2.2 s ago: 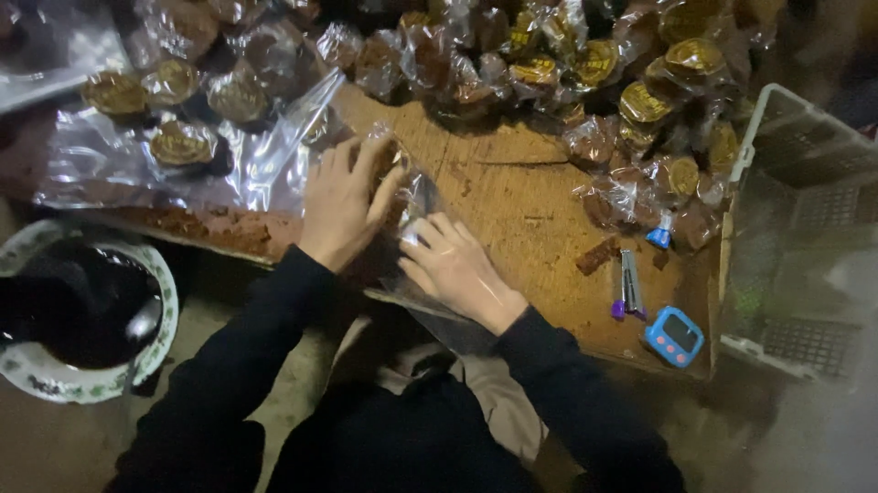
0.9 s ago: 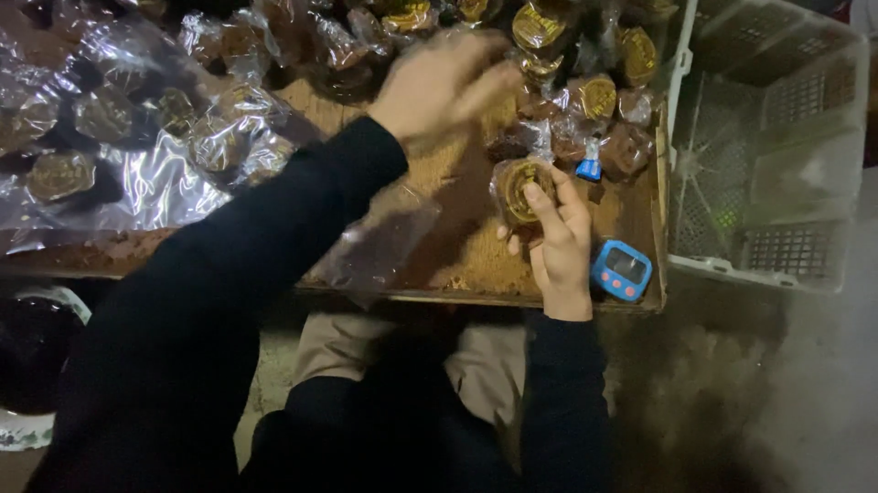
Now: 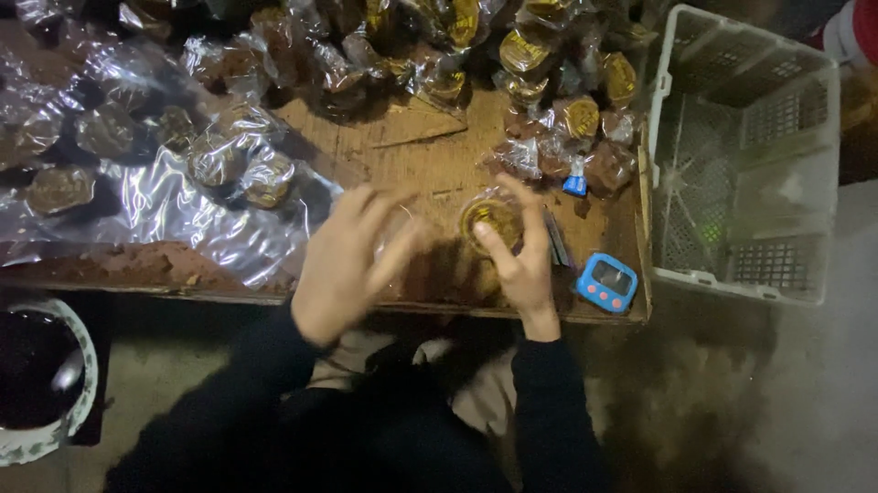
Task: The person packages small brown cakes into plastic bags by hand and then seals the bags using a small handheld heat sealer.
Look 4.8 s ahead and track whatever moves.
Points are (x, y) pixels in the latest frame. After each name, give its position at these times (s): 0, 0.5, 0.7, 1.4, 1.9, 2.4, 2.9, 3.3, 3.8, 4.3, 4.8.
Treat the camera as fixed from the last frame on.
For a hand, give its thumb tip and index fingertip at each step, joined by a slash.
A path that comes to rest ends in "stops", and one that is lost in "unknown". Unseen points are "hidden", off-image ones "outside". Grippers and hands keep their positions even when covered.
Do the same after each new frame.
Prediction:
clear plastic bag of cakes: (309, 203) (293, 207) (276, 206) (271, 203) (288, 191) (316, 182) stops
wrapped brown cake with gold label: (490, 222) (398, 275) (389, 232) (365, 218) hidden hidden hidden hidden hidden hidden (324, 177)
wrapped brown cake with gold label: hidden hidden hidden hidden hidden hidden (477, 73) (481, 75) (507, 105) (518, 215) (535, 238)
wrapped brown cake with gold label: hidden hidden hidden hidden hidden hidden hidden hidden hidden (455, 103) (462, 217)
left hand: (421, 230)/(415, 188) (355, 256)/(357, 236) (345, 284)/(339, 244) (350, 203)/(345, 167) (367, 215)/(347, 152) (425, 154)/(429, 99) (479, 151)/(470, 96) (480, 93)/(472, 58) (525, 114)/(517, 70) (460, 117)/(462, 99) (447, 217)/(474, 208)
right hand: (476, 227)/(503, 175) (379, 269)/(368, 247) (395, 231)/(379, 200) (344, 234)/(363, 182) (370, 253)/(365, 228) (481, 237)/(474, 223) (489, 225)/(480, 220) (505, 218)/(495, 214) (534, 203)/(561, 166) (519, 215)/(540, 185) (534, 240)/(539, 217)

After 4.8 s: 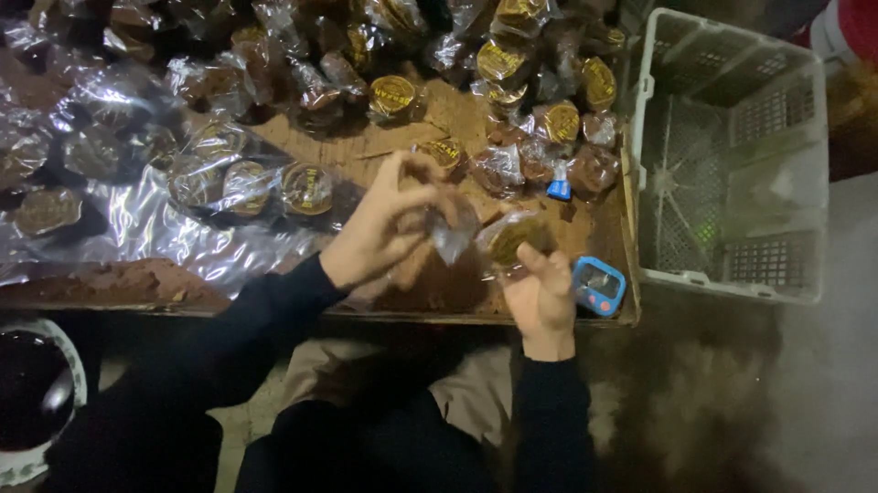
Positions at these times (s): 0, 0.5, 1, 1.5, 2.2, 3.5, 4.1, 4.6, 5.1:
clear plastic bag of cakes: (288, 199) (281, 206) (273, 206) (281, 205) (260, 206) (213, 211) (199, 220) (219, 220) (212, 209)
wrapped brown cake with gold label: (517, 242) (427, 270) (437, 244) (453, 250) (431, 260) (360, 249) (364, 243) hidden hidden
wrapped brown cake with gold label: (442, 223) (343, 284) (339, 261) (347, 260) (314, 261) (210, 245) stops
left hand: (427, 224)/(452, 214) (374, 290)/(355, 236) (346, 263)/(342, 267) (368, 284)/(351, 257) (354, 265)/(343, 261) (346, 293)/(353, 289) (352, 302)/(347, 290) (331, 245)/(313, 184) (323, 253)/(323, 188)
right hand: (516, 244)/(520, 221) (416, 263)/(413, 234) (419, 226)/(423, 221) (443, 259)/(442, 229) (419, 261)/(406, 228) (326, 266)/(342, 249) (347, 266)/(333, 239) (330, 266)/(340, 227) (345, 269)/(357, 249)

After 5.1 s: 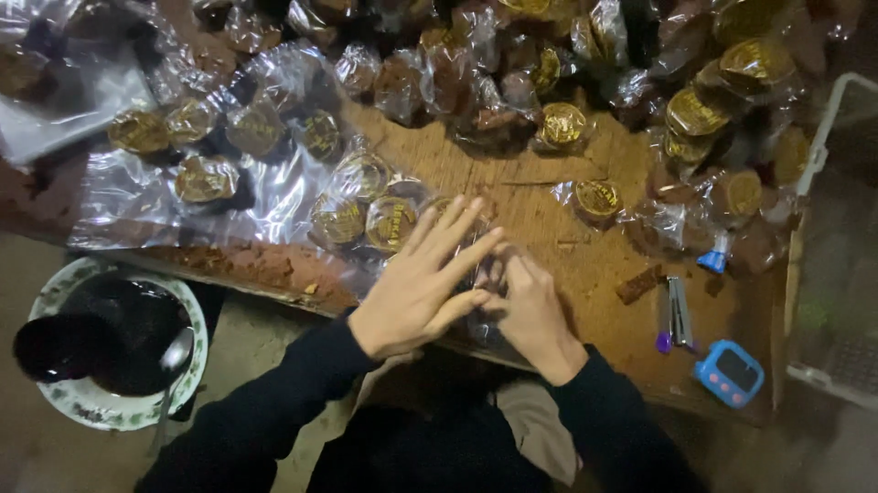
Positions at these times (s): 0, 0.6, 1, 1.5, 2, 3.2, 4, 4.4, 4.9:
clear plastic bag of cakes: (409, 236) (399, 226) (409, 244) (464, 297) (618, 398) (572, 408) (579, 399) (582, 393) (611, 389)
left hand: (493, 295)/(504, 225) (499, 328)/(524, 258) (465, 272)/(489, 225) (484, 300)/(537, 211) (587, 396)/(599, 361) (577, 423)/(574, 359) (594, 389)/(559, 395) (595, 435)/(584, 401) (600, 399)/(593, 397)
right hand: (471, 291)/(488, 274) (439, 276)/(457, 251) (471, 279)/(468, 243) (529, 302)/(499, 241) (643, 431)/(687, 416) (588, 383)/(629, 360) (608, 427)/(619, 406) (590, 406)/(592, 401) (652, 308)/(685, 288)

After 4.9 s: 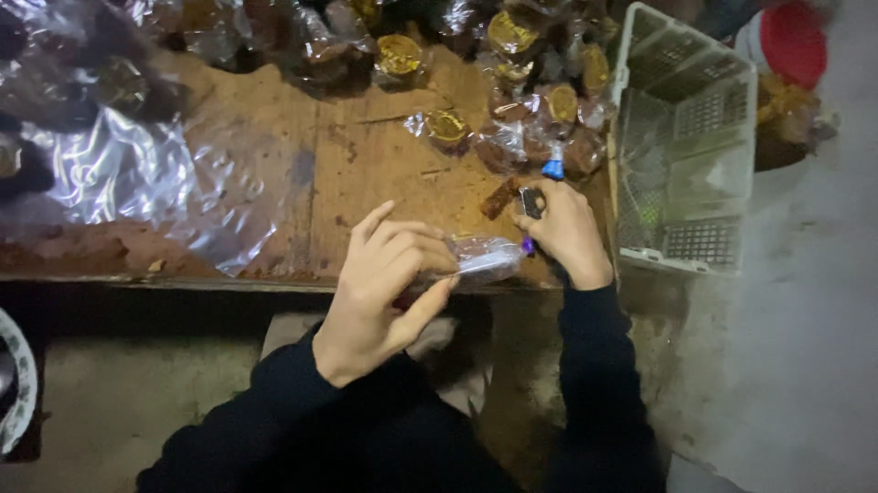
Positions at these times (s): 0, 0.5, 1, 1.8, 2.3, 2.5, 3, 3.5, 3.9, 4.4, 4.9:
clear plastic bag of cakes: (460, 263) (457, 252) (446, 245) (454, 238) (466, 229) (465, 221) (424, 192) hidden hidden hidden hidden
small metal and purple stapler: (531, 219) (576, 259) (558, 264) (549, 256) (623, 243) (577, 223) (514, 225) (512, 223) (512, 220) (513, 217) (514, 213)
clear plastic bag: (233, 205) (233, 205) (233, 205) (233, 205) (233, 205) (233, 205) (233, 205) (233, 205) (253, 166) (229, 165) (248, 172)
wrapped brown cake with gold label: (398, 58) (398, 58) (398, 58) (398, 58) (398, 58) (398, 58) (398, 58) (398, 58) (398, 58) (396, 62) (431, 174)
left hand: (452, 275)/(446, 275) (481, 270)/(485, 240) (499, 269)/(508, 250) (503, 275)/(502, 241) (484, 248)/(473, 207) (474, 248)/(448, 185) (431, 219)/(386, 185) (270, 39)/(256, 22) (312, 185)/(295, 162) (221, 232)/(248, 182) (263, 236)/(258, 212)
right hand: (515, 220)/(537, 197) (640, 228)/(595, 227) (646, 279)/(553, 258) (631, 251)/(542, 237) (720, 243)/(644, 218) (631, 194)/(580, 197) (498, 192)/(499, 184) (487, 196)/(489, 190) (511, 182)/(512, 169) (373, 63)/(396, 11) (427, 183)/(429, 155)

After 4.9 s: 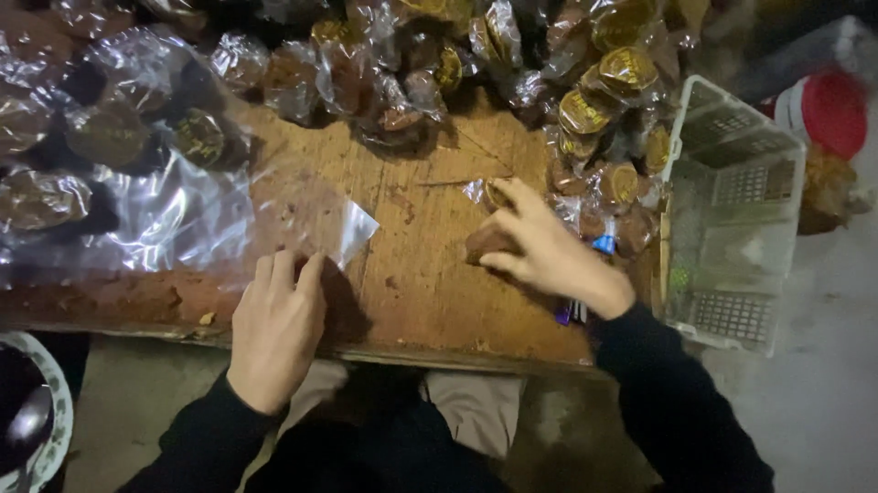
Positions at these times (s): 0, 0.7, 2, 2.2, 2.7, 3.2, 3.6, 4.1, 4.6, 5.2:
clear plastic bag: (309, 226) (280, 231) (359, 230) (354, 212) (357, 208) (369, 207) (359, 210) stops
wrapped brown cake with gold label: (491, 246) (556, 233) (416, 239) (386, 240) (388, 233) (393, 204) (389, 213) stops
left hand: (314, 290)/(315, 268) (265, 218)/(258, 221) (358, 285)/(368, 244) (354, 282)/(365, 239) (357, 295)/(360, 216) (362, 297)/(376, 217) (364, 302)/(392, 226) (361, 307)/(390, 229) (366, 301)/(393, 228) (374, 301)/(390, 228)
right hand: (486, 255)/(491, 226) (539, 250)/(561, 212) (424, 233)/(414, 206) (388, 253)/(403, 205) (403, 244)/(405, 210) (386, 283)/(379, 252) (533, 195)/(532, 175) (532, 77)/outside (518, 109)/(522, 28) (527, 78)/(505, 61)

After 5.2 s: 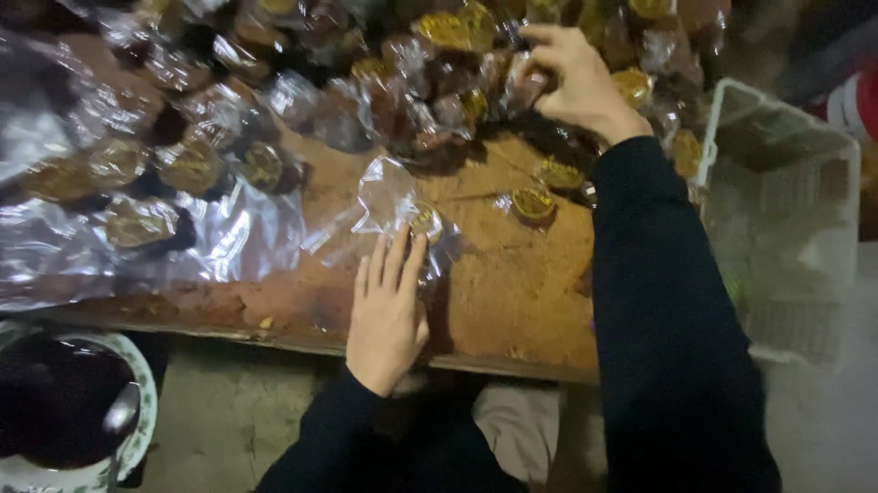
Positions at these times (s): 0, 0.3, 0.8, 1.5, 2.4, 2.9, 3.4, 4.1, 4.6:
clear plastic bag: (394, 223) (394, 223) (394, 223) (395, 229) (401, 233) (395, 233) (388, 263) (461, 380) (461, 380)
wrapped brown cake with gold label: (528, 79) (499, 114) (500, 169) (436, 297) (383, 257) (387, 247) (383, 266) (379, 292) hidden
wrapped brown cake with gold label: hidden hidden hidden hidden hidden (390, 116) (390, 116) (379, 119) (430, 169)
left hand: (408, 304)/(422, 235) (408, 301)/(420, 234) (408, 297)/(414, 233) (399, 292)/(393, 219) (368, 282)/(350, 292) (393, 301)/(380, 308) (435, 270)/(424, 216) (402, 147)/(376, 90) (452, 190)/(412, 124)
right hand: (546, 96)/(525, 82) (506, 138)/(497, 81) (491, 185)/(497, 147) (426, 303)/(415, 268) (408, 251)/(405, 226) (388, 265)/(392, 228) (431, 270)/(423, 258) (509, 297)/(504, 289) (533, 282)/(529, 250)

